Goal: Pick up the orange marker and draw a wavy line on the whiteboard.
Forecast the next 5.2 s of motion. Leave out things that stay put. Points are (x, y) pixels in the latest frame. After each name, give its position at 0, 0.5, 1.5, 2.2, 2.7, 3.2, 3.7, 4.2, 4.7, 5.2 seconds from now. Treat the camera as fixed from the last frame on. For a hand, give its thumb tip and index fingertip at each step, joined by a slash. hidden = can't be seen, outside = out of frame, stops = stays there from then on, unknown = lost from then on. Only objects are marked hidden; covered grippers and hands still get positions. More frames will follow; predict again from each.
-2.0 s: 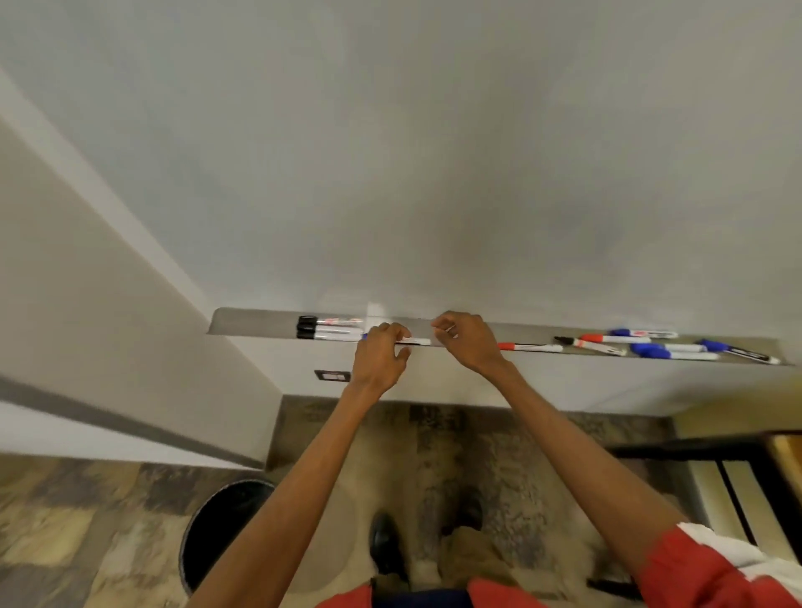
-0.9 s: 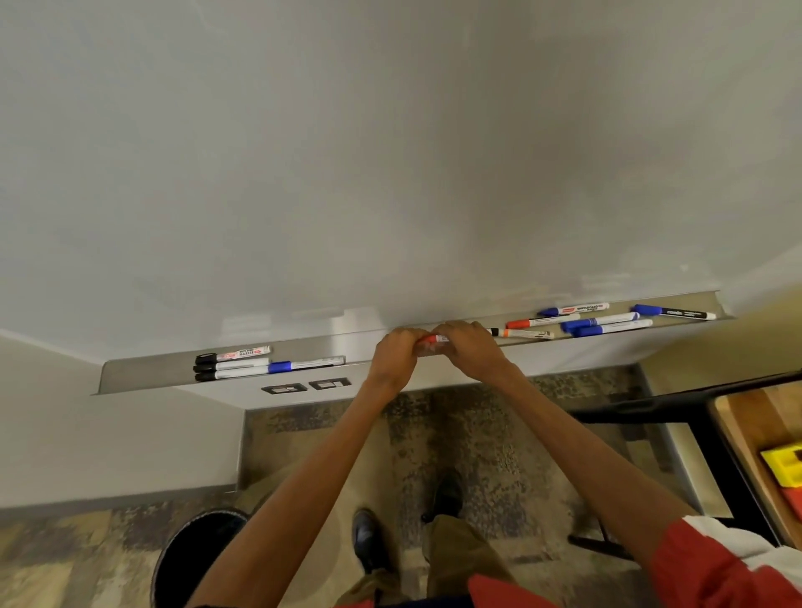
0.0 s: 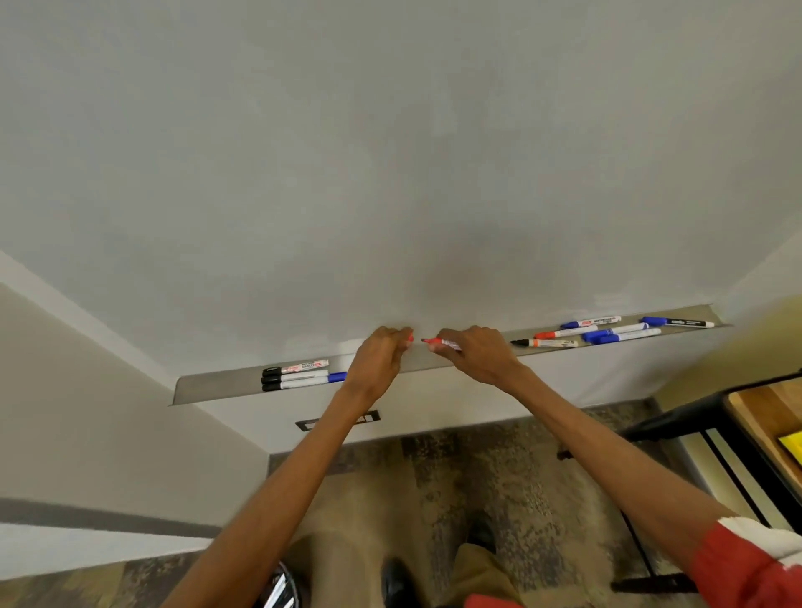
orange marker with white barrel: (447, 343) (383, 239) outside outside outside outside outside outside outside outside
orange marker cap: (410, 338) (315, 252) outside outside outside outside outside outside outside outside
left hand: (404, 343)/(411, 332) (326, 251)/(334, 254) outside unknown
right hand: (433, 343)/(440, 341) (389, 238)/(382, 217) outside outside outside outside outside outside outside unknown

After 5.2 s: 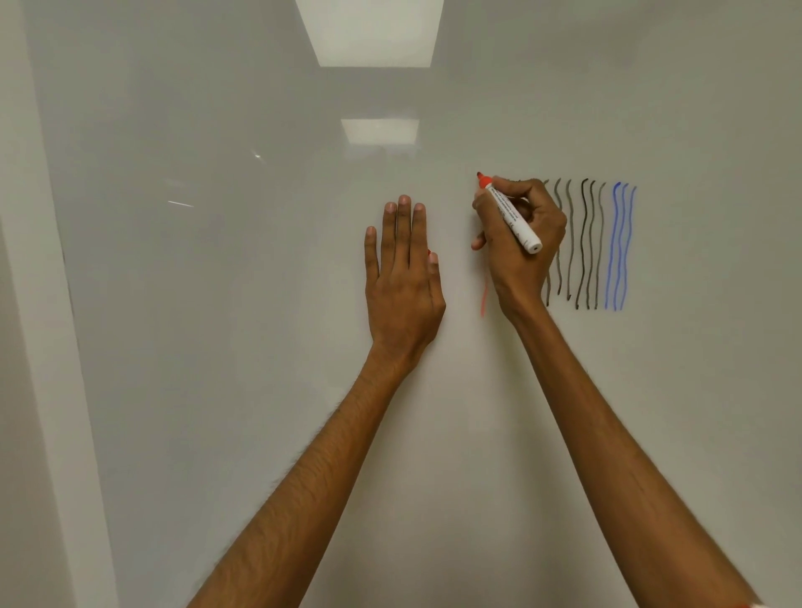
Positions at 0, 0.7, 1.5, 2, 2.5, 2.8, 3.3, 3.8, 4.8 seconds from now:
orange marker with white barrel: (511, 216) (508, 257) (508, 317) (512, 356) (517, 321) (500, 210) (496, 228) (496, 284) (505, 353)
orange marker cap: (430, 252) (429, 253) (429, 255) (428, 258) (429, 260) (430, 261) (427, 262) (426, 263) (425, 296)
left hand: (426, 252)/(410, 207) (426, 252)/(409, 208) (426, 253)/(410, 210) (425, 257)/(409, 213) (423, 260)/(410, 214) (424, 260)/(410, 215) (423, 261)/(405, 218) (423, 262)/(400, 220) (425, 295)/(401, 260)
right hand: (485, 192)/(493, 194) (481, 235)/(487, 235) (481, 291)/(489, 296) (484, 323)/(496, 339) (485, 290)/(495, 305) (471, 191)/(478, 189) (466, 210)/(471, 208) (466, 266)/(472, 270) (467, 331)/(477, 339)

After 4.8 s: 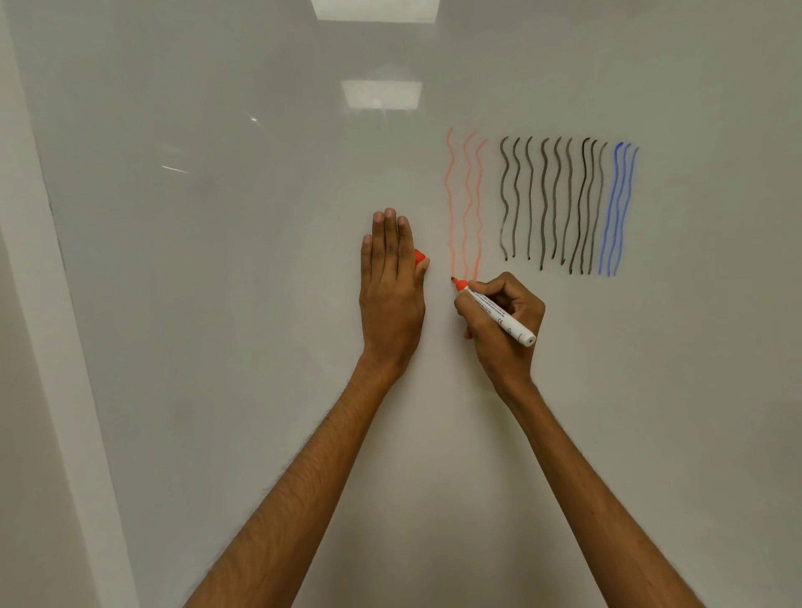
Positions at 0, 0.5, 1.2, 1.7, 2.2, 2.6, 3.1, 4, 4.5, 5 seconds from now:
orange marker with white barrel: (496, 315) (500, 312) (482, 388) (450, 483) (435, 562) outside outside outside stops
orange marker cap: (419, 257) (416, 258) (380, 408) (379, 504) (386, 579) outside outside outside stops
left hand: (419, 255)/(395, 220) (416, 266)/(397, 234) (392, 417)/(390, 396) (391, 516)/(390, 490) (389, 588)/(393, 584) outside outside outside outside outside
right hand: (460, 292)/(469, 300) (462, 299)/(469, 299) (456, 384)/(445, 386) (423, 483)/(416, 487) (407, 564)/(402, 583) outside outside outside outside outside

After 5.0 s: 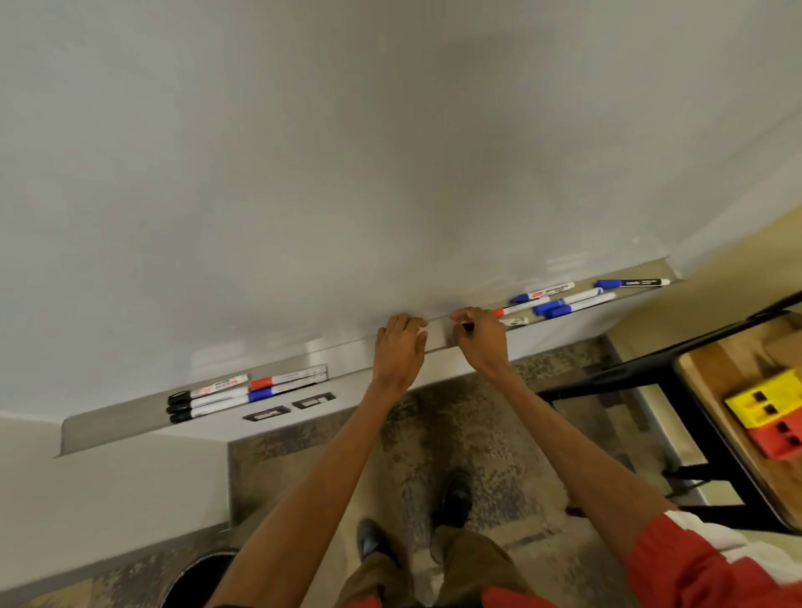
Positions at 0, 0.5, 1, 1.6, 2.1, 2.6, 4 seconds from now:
black-tipped marker with orange band: (504, 323) (492, 324) (479, 321) (424, 297) (259, 178) hidden hidden
left hand: (417, 333)/(420, 324) (471, 329)/(471, 324) (452, 330)/(454, 323) (386, 311)/(394, 299) (113, 225)/(103, 174) unknown
right hand: (458, 328)/(453, 321) (495, 329)/(487, 320) (477, 326)/(485, 306) (406, 294)/(396, 307) (247, 143)/(198, 173) unknown

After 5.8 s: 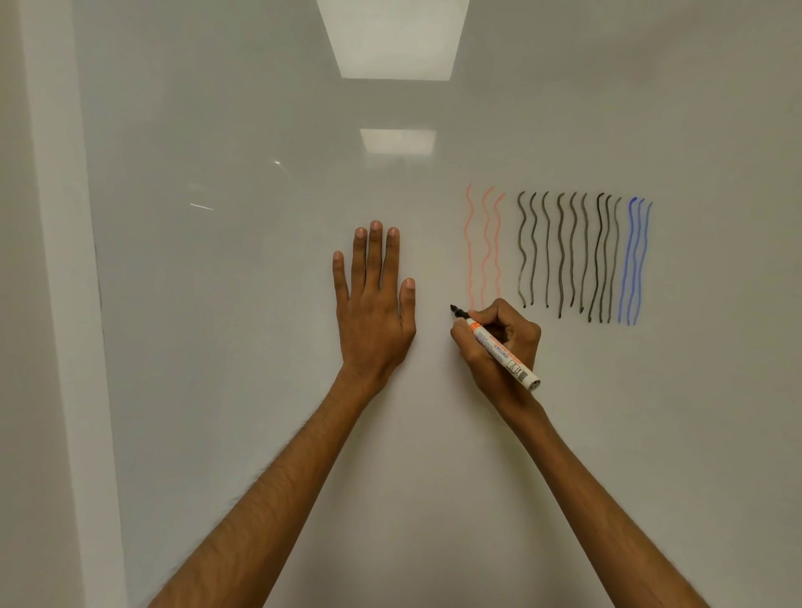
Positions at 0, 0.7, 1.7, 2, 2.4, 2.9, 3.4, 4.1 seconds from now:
black-tipped marker with orange band: (497, 350) (492, 205) (494, 298) (491, 325) (494, 359) (498, 358) (485, 224) (490, 359)
right hand: (456, 318)/(467, 330) (458, 183)/(466, 186) (456, 274)/(468, 285) (453, 294)/(465, 305) (456, 331)/(468, 341) (458, 332)/(472, 343) (452, 203)/(461, 205) (452, 330)/(464, 339)

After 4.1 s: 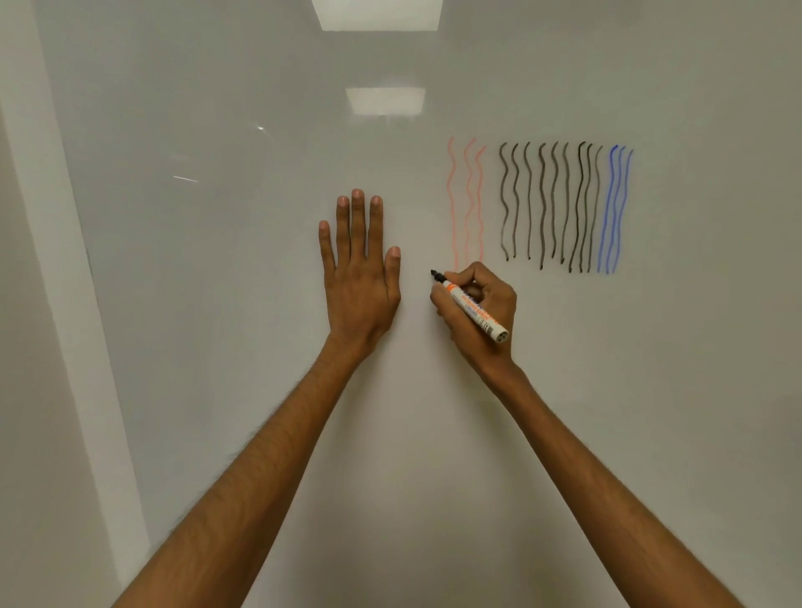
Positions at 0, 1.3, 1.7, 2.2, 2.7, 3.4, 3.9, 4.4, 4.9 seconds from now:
black-tipped marker with orange band: (471, 308) outside outside outside outside hidden hidden hidden hidden
left hand: (389, 247)/(368, 201) outside outside outside outside outside outside outside outside
right hand: (437, 284)/(449, 293) outside outside outside outside outside outside outside outside

